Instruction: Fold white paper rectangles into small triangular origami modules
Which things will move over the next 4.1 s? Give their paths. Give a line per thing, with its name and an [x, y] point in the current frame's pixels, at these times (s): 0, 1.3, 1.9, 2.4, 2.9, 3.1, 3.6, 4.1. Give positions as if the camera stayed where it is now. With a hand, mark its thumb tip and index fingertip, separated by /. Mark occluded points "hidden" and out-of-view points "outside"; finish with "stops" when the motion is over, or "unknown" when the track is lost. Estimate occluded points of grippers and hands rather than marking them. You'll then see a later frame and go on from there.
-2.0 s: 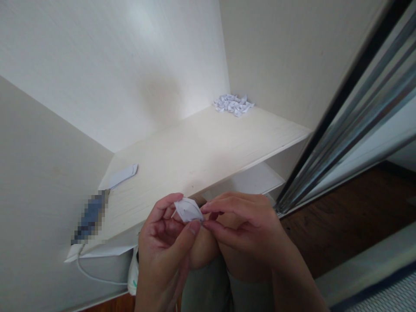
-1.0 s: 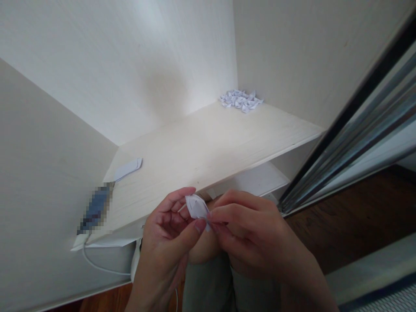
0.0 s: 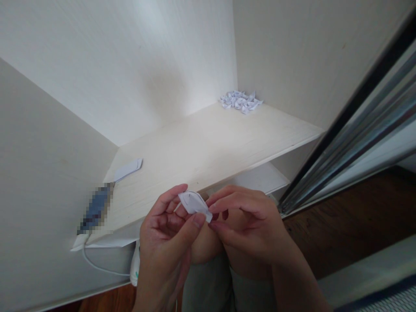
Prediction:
folded white paper piece: [195, 205] [212, 231] [210, 213] [200, 195] [200, 198] [200, 202] [199, 204] [198, 206]
left hand: [205, 211]/[187, 187] [204, 228]/[206, 215] [201, 212]/[205, 216] [193, 198]/[193, 195] [195, 200]/[186, 193] [199, 199]/[196, 194] [198, 196]/[197, 199] [200, 197]/[200, 203]
right hand: [210, 223]/[206, 217] [218, 216]/[213, 209] [207, 203]/[215, 201] [202, 197]/[204, 197] [203, 196]/[206, 198] [202, 202]/[204, 203] [199, 200]/[200, 203] [196, 202]/[201, 205]

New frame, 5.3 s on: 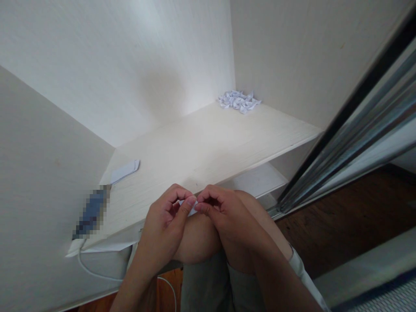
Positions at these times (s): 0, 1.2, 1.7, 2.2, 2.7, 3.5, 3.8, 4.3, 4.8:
folded white paper piece: [192, 208] [192, 207] [200, 199] [196, 197] [196, 200] [195, 212] [196, 220] [197, 215] [197, 207]
left hand: [195, 195]/[195, 206] [197, 212]/[195, 201] [198, 209]/[198, 194] [196, 198]/[193, 193] [191, 195]/[196, 196] [195, 204]/[194, 208] [196, 210]/[197, 215] [196, 205]/[200, 207] [195, 200]/[192, 192]
right hand: [195, 204]/[194, 208] [198, 206]/[198, 211] [203, 194]/[207, 188] [199, 197]/[198, 190] [197, 194]/[196, 195] [196, 204]/[195, 203] [198, 206]/[194, 209] [194, 209]/[200, 208] [194, 203]/[201, 198]

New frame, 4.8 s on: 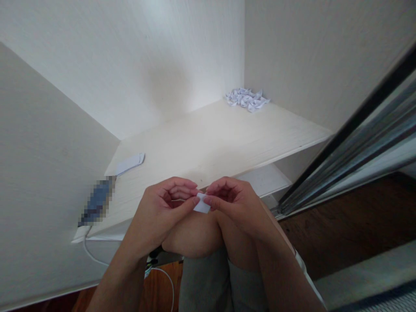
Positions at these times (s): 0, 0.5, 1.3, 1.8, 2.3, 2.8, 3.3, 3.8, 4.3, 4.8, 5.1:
folded white paper piece: [202, 203] [203, 193] [196, 198] [198, 203] [199, 204] [198, 208] [200, 212] [198, 208] [195, 199] [193, 208] [192, 216]
left hand: [201, 196]/[197, 188] [204, 193]/[198, 185] [187, 203]/[191, 203] [187, 207]/[198, 207] [186, 207]/[197, 208] [184, 212]/[195, 213] [185, 214]/[195, 216] [184, 211]/[193, 212] [190, 196]/[190, 196] [196, 203]/[193, 204] [195, 208]/[193, 211]
right hand: [200, 198]/[207, 194] [202, 190]/[207, 188] [207, 199]/[203, 202] [203, 202]/[193, 203] [203, 204]/[195, 208] [200, 207]/[203, 210] [199, 211]/[200, 207] [200, 208]/[197, 207] [200, 203]/[201, 196] [199, 214]/[201, 214] [193, 230]/[200, 229]

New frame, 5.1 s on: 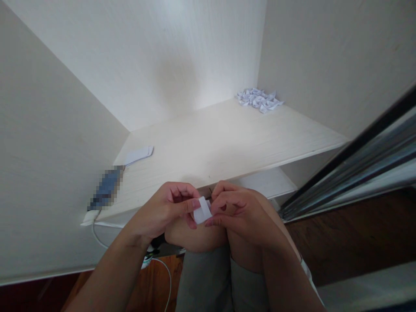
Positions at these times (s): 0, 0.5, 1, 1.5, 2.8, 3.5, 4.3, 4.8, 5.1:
folded white paper piece: [203, 210] [204, 209] [203, 209] [205, 205] [205, 193] [205, 193] [207, 194] [204, 192] [204, 203]
left hand: [207, 201]/[203, 205] [209, 200]/[206, 204] [209, 200]/[207, 202] [210, 200]/[205, 199] [204, 190]/[201, 185] [200, 189]/[202, 186] [202, 189]/[200, 188] [200, 191]/[194, 183] [206, 197]/[206, 196]
right hand: [203, 223]/[210, 223] [205, 218]/[217, 222] [207, 213]/[211, 217] [209, 206]/[210, 202] [211, 189]/[208, 183] [210, 189]/[205, 189] [213, 189]/[203, 189] [206, 192]/[203, 195] [203, 199]/[206, 209]

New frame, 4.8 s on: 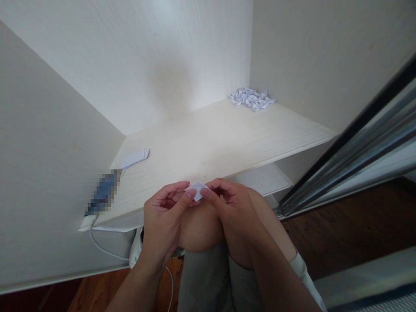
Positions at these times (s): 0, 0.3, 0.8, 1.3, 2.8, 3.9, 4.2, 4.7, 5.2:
folded white paper piece: [198, 191] [198, 201] [197, 201] [193, 197] [197, 193] [194, 141] stops
left hand: [194, 190]/[188, 183] [200, 195]/[200, 194] [199, 190]/[200, 198] [186, 188]/[190, 196] [195, 207]/[195, 201] [197, 144]/[197, 137] [197, 143]/[196, 134] [193, 143]/[193, 140] [192, 144]/[192, 140]
right hand: [199, 191]/[198, 193] [196, 196]/[199, 207] [197, 195]/[199, 207] [196, 195]/[196, 203] [194, 186]/[199, 182] [197, 144]/[192, 140] [197, 141]/[192, 138] [193, 139]/[194, 139] [192, 139]/[194, 142]

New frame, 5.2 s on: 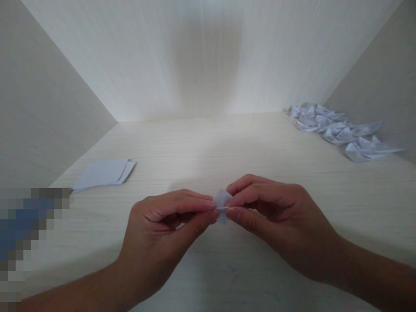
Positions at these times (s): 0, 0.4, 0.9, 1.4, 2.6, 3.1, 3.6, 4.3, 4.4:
left hand: [216, 213]/[221, 211] [217, 209]/[221, 202] [221, 208]/[221, 205] [222, 208]/[215, 203] [214, 204]/[208, 209] [219, 223]/[224, 211] [219, 217]/[220, 203] [219, 207]/[216, 200] [221, 208]/[216, 202]
right hand: [224, 210]/[225, 220] [221, 201]/[224, 205] [220, 200]/[225, 206] [225, 196]/[229, 201] [223, 202]/[225, 206] [225, 219]/[220, 209] [227, 210]/[221, 205] [218, 206]/[222, 205] [217, 208]/[221, 207]

